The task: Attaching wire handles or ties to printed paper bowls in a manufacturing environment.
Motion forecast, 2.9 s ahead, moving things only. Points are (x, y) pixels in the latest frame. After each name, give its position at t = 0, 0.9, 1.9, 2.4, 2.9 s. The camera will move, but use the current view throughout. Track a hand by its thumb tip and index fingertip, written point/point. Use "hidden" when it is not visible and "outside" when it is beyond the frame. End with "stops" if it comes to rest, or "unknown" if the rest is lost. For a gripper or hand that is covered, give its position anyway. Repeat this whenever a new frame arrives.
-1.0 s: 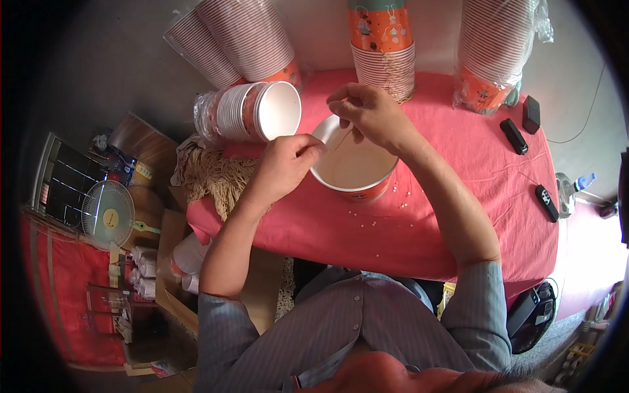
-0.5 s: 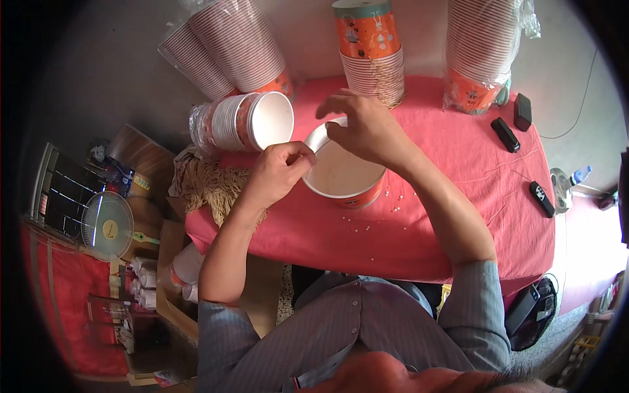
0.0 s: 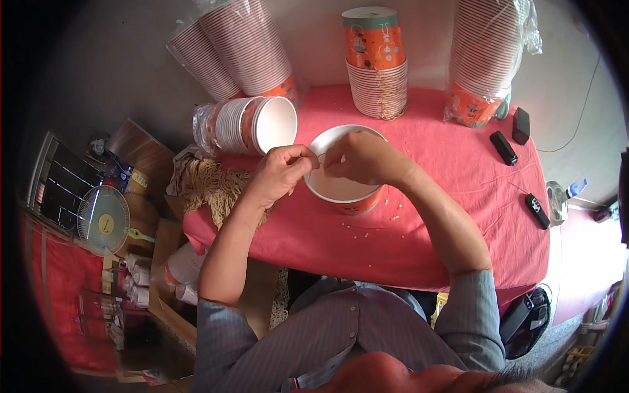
right hand: (334, 171)/(332, 165) (347, 165)/(346, 166) (327, 150)/(323, 146) (333, 160)/(327, 156) (331, 155)/(326, 150)

